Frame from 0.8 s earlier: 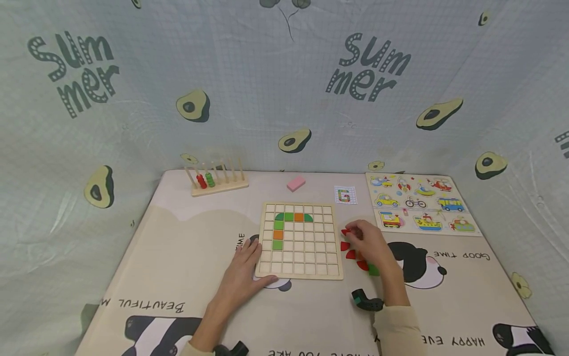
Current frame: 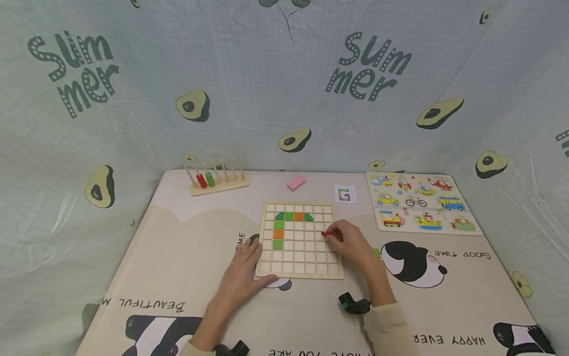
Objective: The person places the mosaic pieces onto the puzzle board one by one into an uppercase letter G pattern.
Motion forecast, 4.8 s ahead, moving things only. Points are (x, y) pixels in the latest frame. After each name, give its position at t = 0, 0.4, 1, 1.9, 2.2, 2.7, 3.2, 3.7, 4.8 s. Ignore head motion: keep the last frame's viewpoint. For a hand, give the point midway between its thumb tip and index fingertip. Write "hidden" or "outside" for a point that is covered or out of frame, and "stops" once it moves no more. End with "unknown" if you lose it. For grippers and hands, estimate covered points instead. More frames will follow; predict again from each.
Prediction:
red quarter-circle mosaic piece: (325, 234) (309, 236) (292, 244) (278, 251) stops
right hand: (324, 236) (307, 238) (289, 246) (274, 253) (274, 253) (274, 255) (273, 255) (274, 255) (292, 244)

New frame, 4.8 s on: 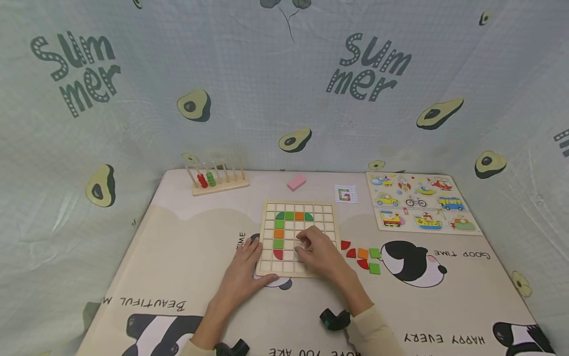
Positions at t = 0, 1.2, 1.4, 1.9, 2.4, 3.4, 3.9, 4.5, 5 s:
green square mosaic piece: (374, 253) (374, 253) (374, 253) (374, 253) (374, 253) (375, 254) (375, 254) (374, 250) (362, 240)
right hand: (292, 244) (340, 240) (347, 242) (366, 248) (376, 249) (373, 253) (374, 254) (373, 249) (361, 241)

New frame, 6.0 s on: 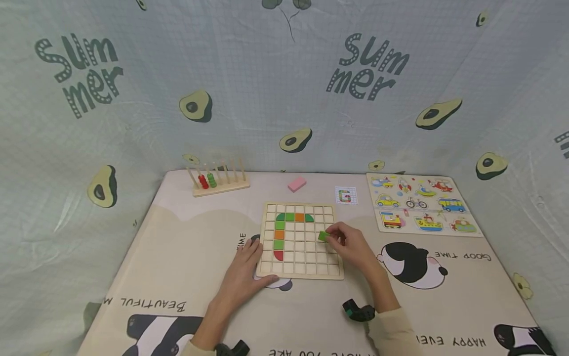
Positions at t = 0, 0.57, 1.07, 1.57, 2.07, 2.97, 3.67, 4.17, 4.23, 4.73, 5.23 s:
green square mosaic piece: (323, 236) (307, 238) (295, 248) (289, 254) stops
right hand: (323, 236) (306, 239) (293, 248) (287, 254) (285, 255) (291, 252) (318, 245) (337, 246) (339, 246) (352, 248) (359, 253)

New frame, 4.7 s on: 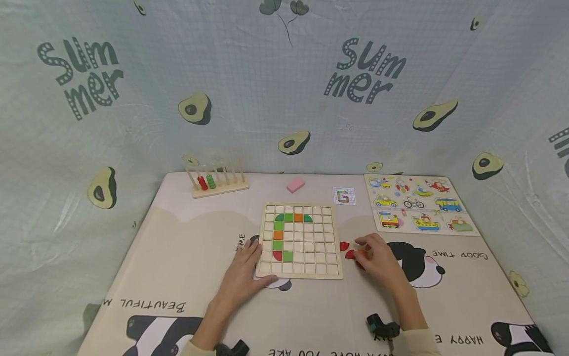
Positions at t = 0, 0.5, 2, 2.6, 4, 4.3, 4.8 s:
orange square mosaic piece: hidden (361, 253) (358, 248) (341, 246) (305, 254) (301, 255) (298, 256)
right hand: (351, 248) (358, 253) (355, 249) (338, 245) (301, 253) (298, 253) (295, 256)

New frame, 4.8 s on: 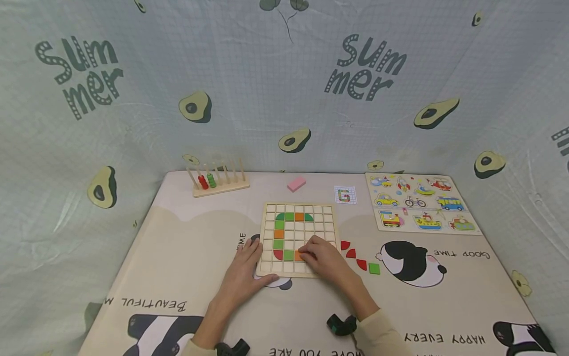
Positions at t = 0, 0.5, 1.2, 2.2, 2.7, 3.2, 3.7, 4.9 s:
red quarter-circle mosaic piece: (345, 244) (345, 244) (345, 244) (345, 244) (346, 244) (345, 244) (342, 241) (312, 255)
right hand: (295, 255) (297, 252) (314, 247) (338, 244) (340, 246) (342, 244) (339, 242) (307, 255)

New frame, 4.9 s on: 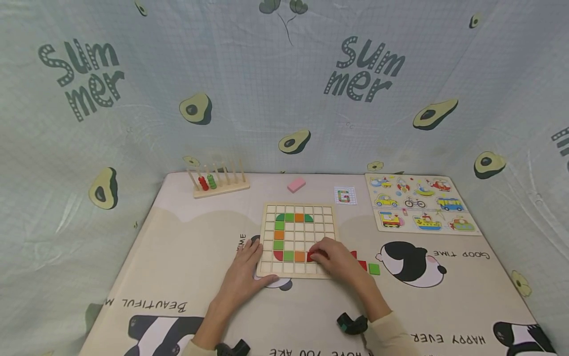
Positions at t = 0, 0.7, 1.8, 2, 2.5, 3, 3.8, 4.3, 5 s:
green square mosaic piece: (374, 269) (374, 269) (374, 269) (374, 269) (374, 269) (374, 269) (374, 269) (374, 266) (366, 254)
right hand: (307, 256) (305, 256) (311, 252) (319, 251) (337, 253) (351, 259) (366, 268) (366, 267) (360, 255)

